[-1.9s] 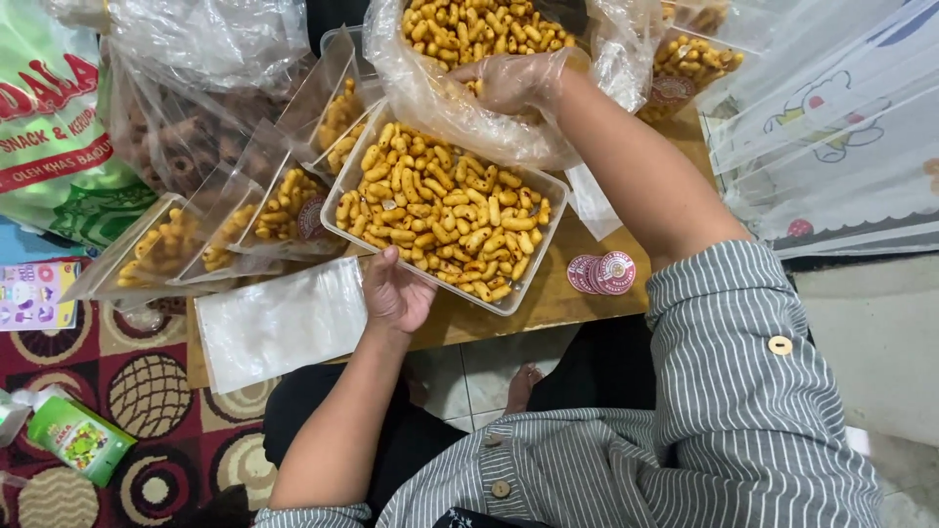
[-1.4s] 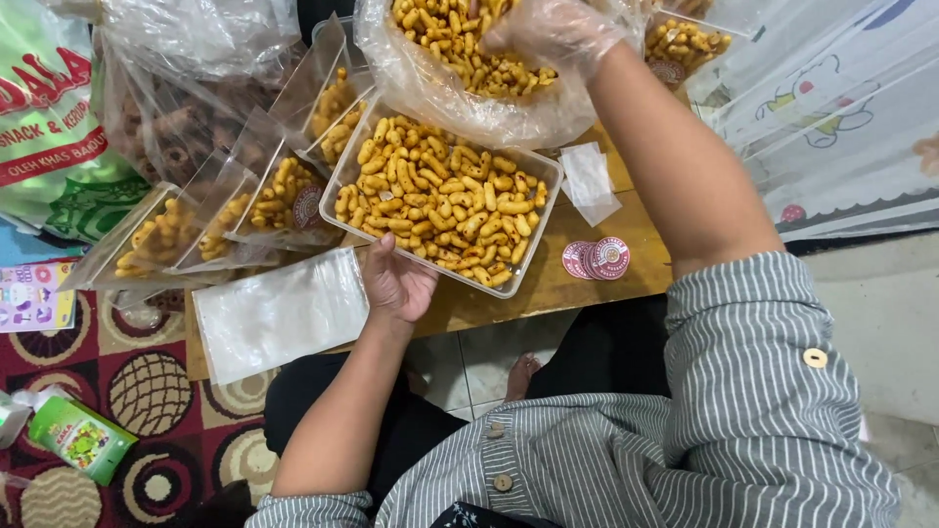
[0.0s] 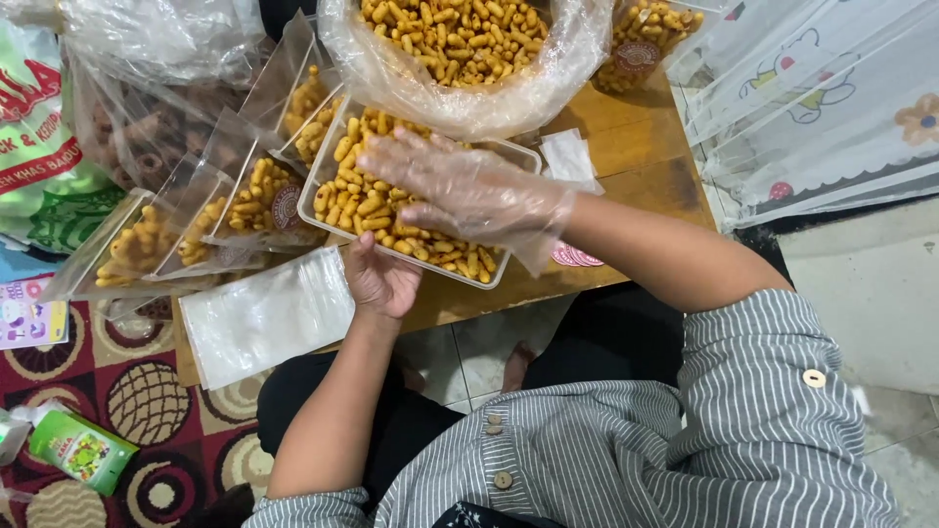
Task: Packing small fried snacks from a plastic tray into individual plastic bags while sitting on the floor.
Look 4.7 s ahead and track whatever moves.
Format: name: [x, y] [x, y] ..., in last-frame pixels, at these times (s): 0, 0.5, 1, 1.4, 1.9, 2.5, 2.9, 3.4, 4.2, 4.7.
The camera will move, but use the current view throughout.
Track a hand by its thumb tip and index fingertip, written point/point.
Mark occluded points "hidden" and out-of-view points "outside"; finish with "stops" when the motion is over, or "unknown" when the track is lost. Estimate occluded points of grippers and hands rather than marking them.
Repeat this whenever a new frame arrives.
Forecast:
handful of yellow fried snacks: hidden hidden [434, 66] [437, 61] [443, 95] hidden hidden hidden hidden hidden
right hand: [406, 219]/[361, 154] [451, 54]/[456, 22] [445, 107]/[414, 50] [454, 87]/[425, 57] [435, 135]/[421, 119] [432, 214]/[392, 204] [390, 219]/[354, 180] [435, 140]/[402, 130] [401, 57]/[364, 19] [467, 90]/[420, 75]

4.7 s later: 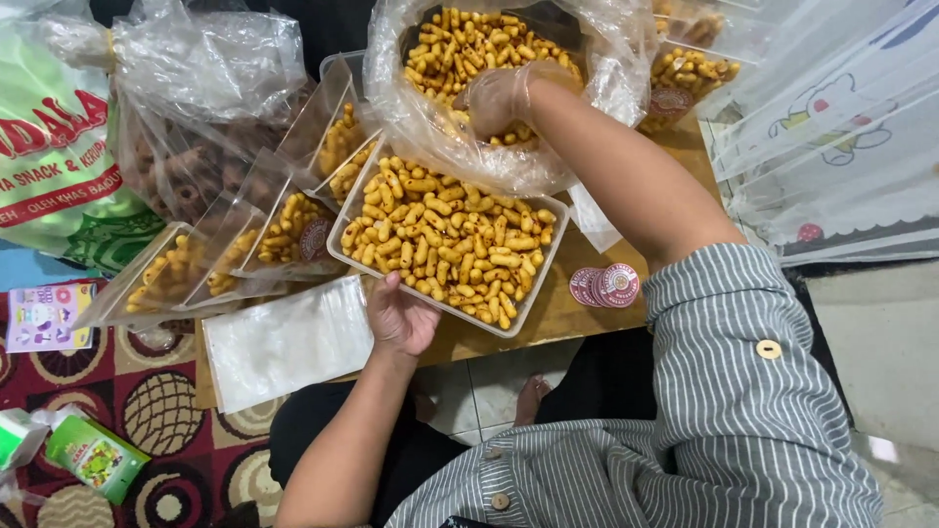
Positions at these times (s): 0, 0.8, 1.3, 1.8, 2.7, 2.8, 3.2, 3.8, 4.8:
clear plastic tray of fried snacks: [448, 236] [448, 249] [464, 290] [483, 274] stops
left hand: [399, 278]/[410, 243] [400, 279]/[414, 252] [430, 326]/[428, 288] [455, 307]/[457, 315] [399, 291]/[409, 294] [399, 290]/[407, 295] [405, 297]/[407, 289] stops
right hand: [495, 131]/[448, 113] [469, 270]/[434, 256] [456, 326]/[436, 277] [479, 284]/[460, 260] [457, 297]/[452, 250] [456, 298]/[452, 250] [480, 280]/[462, 251] [492, 158]/[478, 125] [490, 143]/[459, 121]

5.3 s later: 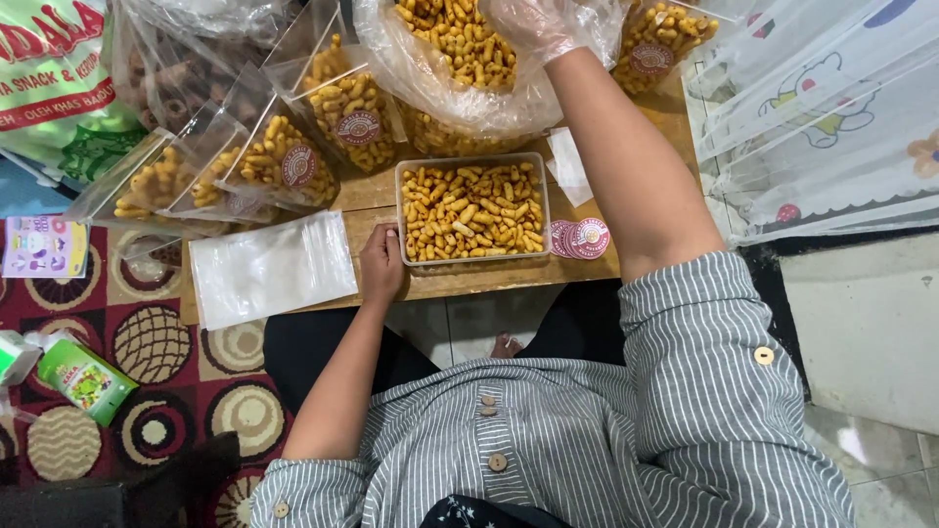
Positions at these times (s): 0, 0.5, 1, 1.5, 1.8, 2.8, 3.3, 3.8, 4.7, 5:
handful of yellow fried snacks: [485, 52] [501, 47] [450, 190] hidden hidden hidden hidden hidden hidden hidden
handful of yellow fried snacks: hidden hidden hidden hidden hidden hidden hidden hidden [468, 50] outside

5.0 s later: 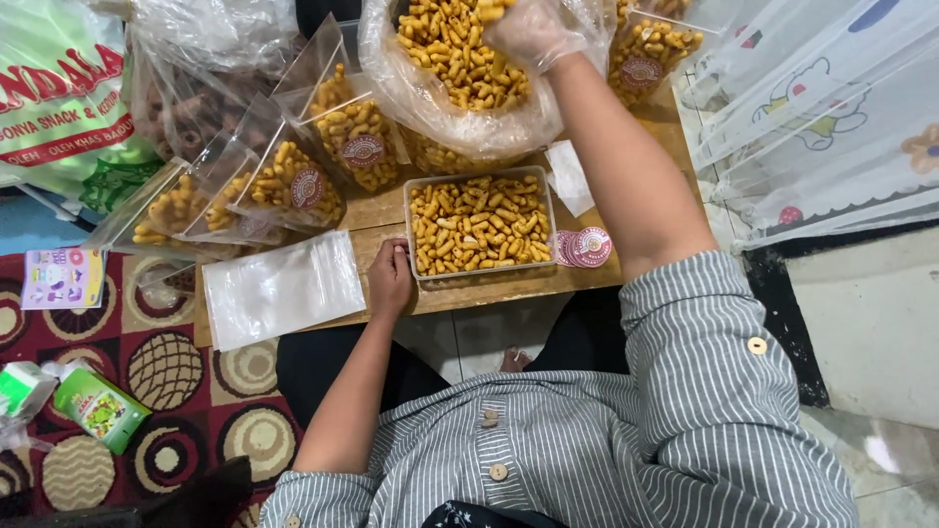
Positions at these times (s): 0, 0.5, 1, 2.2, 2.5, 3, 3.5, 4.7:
handful of yellow fried snacks: [491, 10] [463, 167] [472, 209] hidden hidden hidden hidden hidden
right hand: outside [478, 151]/[453, 157] [458, 230]/[456, 209] [457, 238]/[454, 196] [487, 231]/[485, 203] [457, 239]/[458, 196] [491, 221]/[480, 186] [486, 118]/[455, 82]

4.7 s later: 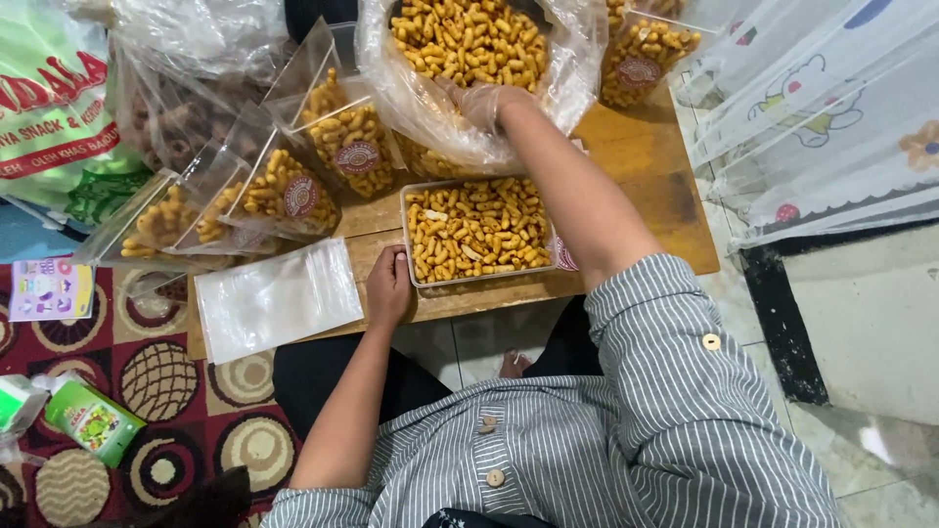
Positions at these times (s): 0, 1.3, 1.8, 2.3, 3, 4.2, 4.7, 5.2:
handful of yellow fried snacks: hidden [469, 65] [465, 212] hidden hidden hidden hidden hidden
left hand: [401, 258]/[407, 252] [401, 257]/[407, 251] [401, 257]/[412, 253] [402, 256]/[412, 252] [400, 257]/[409, 251] [397, 257]/[407, 252] [404, 265]/[407, 253] [380, 289]/[375, 266]
right hand: [477, 124]/[444, 87] [496, 173]/[468, 116] [461, 232]/[456, 213] [441, 242]/[445, 195] [461, 245]/[459, 194] [457, 237]/[453, 200] [526, 209]/[524, 197] [563, 195]/[550, 194]

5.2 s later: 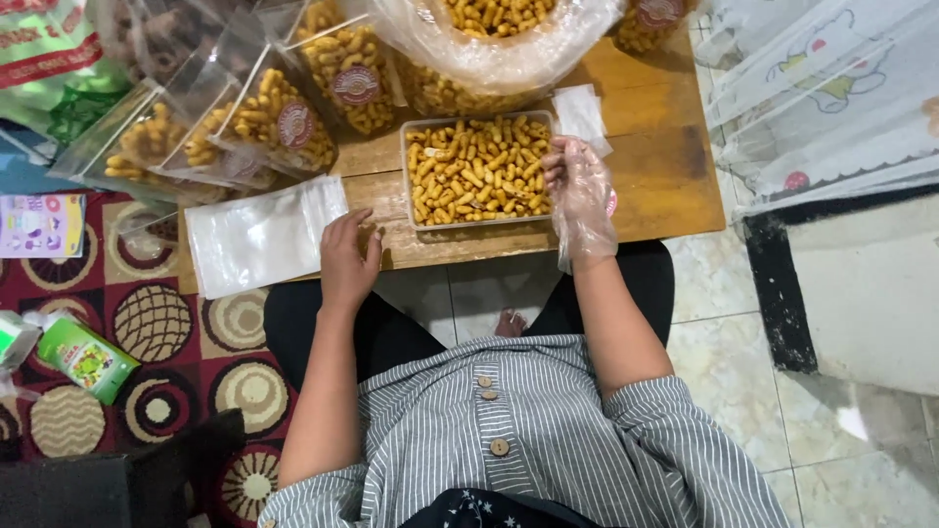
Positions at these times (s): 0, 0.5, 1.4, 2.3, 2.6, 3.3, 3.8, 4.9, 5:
empty clear plastic pouch: hidden [278, 239] [278, 239] [259, 212] [200, 194] [413, 157] [418, 140] [508, 187] [506, 185]
left hand: [376, 235]/[370, 210] [367, 248]/[328, 216] [312, 231]/[307, 211] [251, 243]/[236, 225] [205, 266]/[217, 241] [450, 235]/[437, 247] [433, 210]/[436, 180] [555, 287]/[546, 280] [551, 296]/[546, 272]
right hand: [572, 142]/[558, 140] [565, 136]/[548, 138] [557, 202]/[541, 204] [556, 218]/[540, 219] [574, 214]/[562, 213] [453, 239]/[471, 186] [496, 191]/[509, 183] [467, 190]/[484, 132] [470, 192]/[487, 135]

